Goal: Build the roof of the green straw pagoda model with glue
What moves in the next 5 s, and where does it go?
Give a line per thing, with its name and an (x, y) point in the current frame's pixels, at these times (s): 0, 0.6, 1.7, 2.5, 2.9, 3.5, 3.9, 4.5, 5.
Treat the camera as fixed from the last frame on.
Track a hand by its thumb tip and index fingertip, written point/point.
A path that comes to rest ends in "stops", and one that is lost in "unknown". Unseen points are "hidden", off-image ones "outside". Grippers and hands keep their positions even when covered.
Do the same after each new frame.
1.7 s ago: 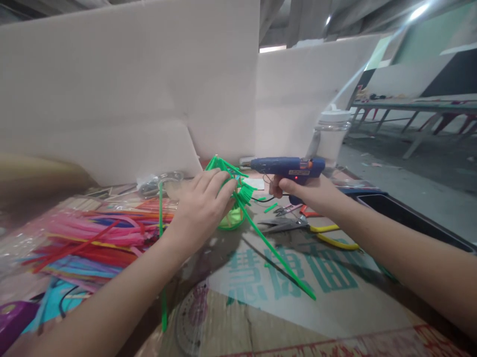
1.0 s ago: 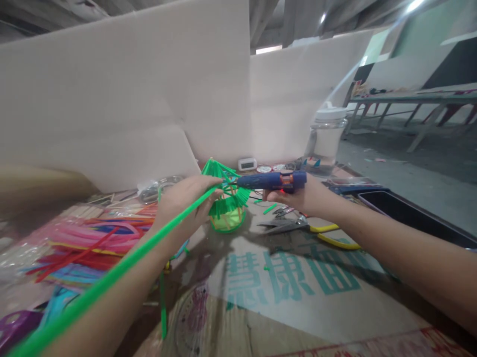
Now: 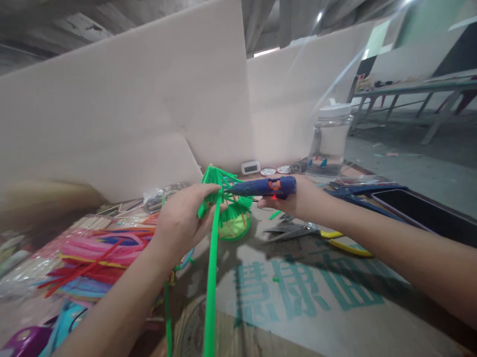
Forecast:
green straw pagoda model: (230, 205) (230, 205) (228, 204) (222, 204) (223, 206) (222, 207) (221, 209) stops
blue hot glue gun: (265, 188) (265, 187) (285, 161) (268, 178) (265, 181) stops
long green straw: (212, 273) (215, 273) (247, 279) (268, 269) (270, 271) (268, 272) (268, 281) (266, 285) (264, 292)
left hand: (217, 206)/(219, 190) (218, 206)/(219, 190) (222, 208)/(222, 191) (203, 178)/(204, 167) (222, 162)/(220, 161) (219, 173)/(223, 171) (224, 175)/(227, 172) (229, 181)/(228, 177) (225, 180)/(230, 176)
right hand: (253, 204)/(255, 197) (254, 201)/(262, 198) (274, 170)/(279, 189) (276, 179)/(284, 181) (247, 208)/(257, 223) (231, 212)/(241, 223) (233, 211)/(244, 228) (231, 219)/(243, 235) (230, 220)/(233, 236)

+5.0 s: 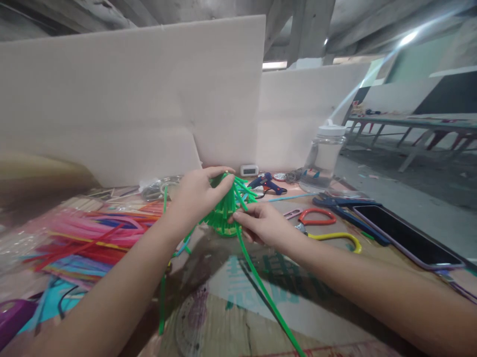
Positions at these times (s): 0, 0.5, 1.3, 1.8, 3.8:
long green straw: (258, 278) (257, 281) (255, 283) (254, 284) (247, 272)
left hand: (234, 177)/(236, 174) (236, 194)/(240, 174) (234, 195)/(239, 173) (238, 193)/(239, 174) (225, 174)/(231, 168)
right hand: (232, 214)/(234, 228) (231, 215)/(230, 227) (232, 215)/(230, 225) (231, 214)/(230, 225) (316, 237)/(302, 232)

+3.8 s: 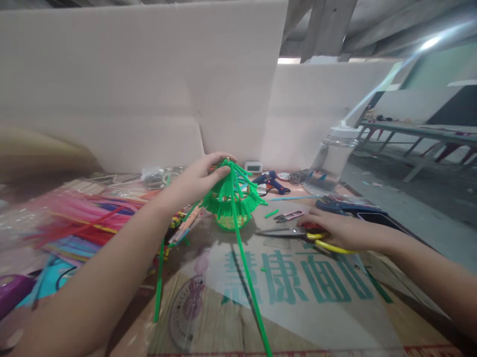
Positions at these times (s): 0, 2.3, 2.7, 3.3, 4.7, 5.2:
green straw pagoda model: (233, 194) (229, 194) (233, 196) (206, 170) (236, 193) (237, 194)
long green straw: (246, 270) (261, 260) (251, 247) (231, 211) (291, 251) (296, 257)
scissors with yellow and red handles: (306, 234) (326, 220) (288, 233) (292, 233) stops
left hand: (231, 168)/(237, 163) (227, 161)/(228, 159) (232, 165)/(232, 164) (201, 141)/(203, 136) (231, 165)/(226, 162) (233, 168)/(229, 163)
right hand: (318, 240)/(304, 234) (328, 236)/(305, 219) (289, 219)/(284, 217) (221, 187)/(219, 184) (246, 193)/(244, 189) (249, 196)/(249, 192)

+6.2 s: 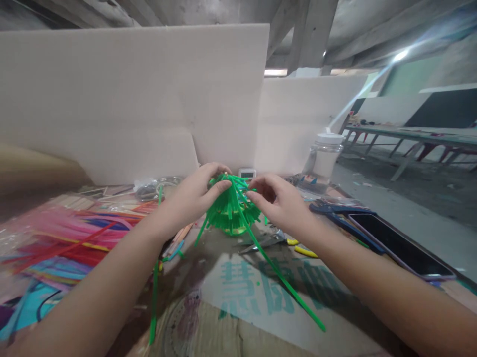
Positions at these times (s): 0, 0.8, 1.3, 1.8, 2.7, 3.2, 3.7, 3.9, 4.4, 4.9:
green straw pagoda model: (231, 204) (234, 204) (236, 201) (242, 202) (242, 200) (239, 197) (246, 196) stops
long green straw: (274, 268) (261, 269) (267, 266) (271, 269) (263, 265) (227, 267) (228, 266) (226, 266) (213, 262) (216, 265)
left hand: (231, 181)/(233, 176) (229, 176)/(234, 173) (229, 182)/(231, 166) (246, 206)/(251, 194) (237, 198)/(243, 184) (222, 185)/(226, 181) (241, 198)/(232, 195) (238, 196)/(229, 194) (234, 194)/(228, 196) (233, 193)/(229, 193)
right hand: (248, 193)/(249, 193) (277, 208)/(267, 205) (276, 202)/(274, 205) (266, 217)/(264, 213) (266, 214)/(262, 206) (245, 178)/(244, 173) (252, 178)/(255, 180) stops

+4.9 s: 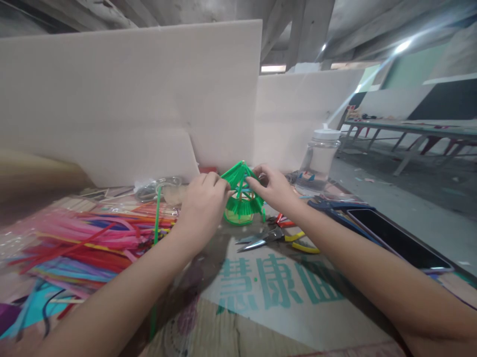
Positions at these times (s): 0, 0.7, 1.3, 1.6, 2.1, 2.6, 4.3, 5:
green straw pagoda model: (242, 194) (242, 195) (242, 196) (241, 196) (241, 196) (239, 196) (228, 191) (224, 188)
long green straw: (214, 262) (219, 266) (212, 262) (208, 260) (189, 263) (207, 258) (200, 261) (195, 262)
scissors with yellow and red handles: (281, 235) (281, 235) (281, 235) (281, 235) (281, 235) (281, 235) (293, 241) (283, 244)
left hand: (230, 192)/(226, 192) (233, 195)/(227, 194) (230, 194)/(225, 195) (231, 192)/(227, 191) (231, 192)/(227, 189) (201, 164)/(205, 173) (211, 211)/(217, 206) unknown
right hand: (248, 179)/(252, 179) (247, 180)/(251, 180) (247, 180)/(250, 180) (245, 181)/(249, 181) (246, 181)/(249, 180) (246, 180)/(249, 180) (302, 256)/(283, 235) (290, 255)/(278, 254)

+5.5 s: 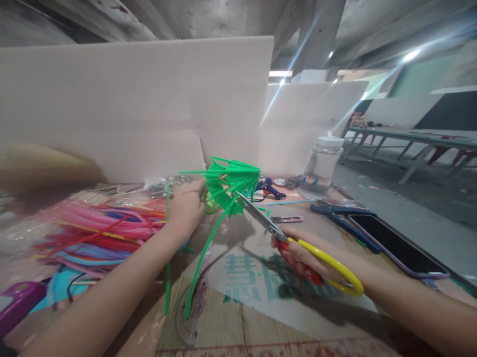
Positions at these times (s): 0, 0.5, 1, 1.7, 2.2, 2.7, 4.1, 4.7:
green straw pagoda model: (229, 185) (231, 188) (233, 188) (234, 189) (234, 198) (241, 201) stops
long green straw: (204, 250) (197, 255) (207, 264) (196, 289) (196, 289) (196, 289) (196, 289) (185, 310)
scissors with yellow and red handles: (285, 238) (285, 238) (284, 236) (285, 235) (287, 249) (291, 237) stops
left hand: (200, 197)/(206, 197) (205, 196)/(209, 197) (207, 199)/(211, 200) (210, 198)/(211, 202) (212, 208)/(218, 208) (230, 220)/(233, 227) stops
right hand: (284, 246)/(278, 252) (281, 244)/(277, 251) (275, 248)/(278, 248) (273, 245)/(284, 249) (286, 261)/(287, 255) (300, 241)/(286, 226) (261, 152)/(253, 156) (223, 266)/(222, 267)

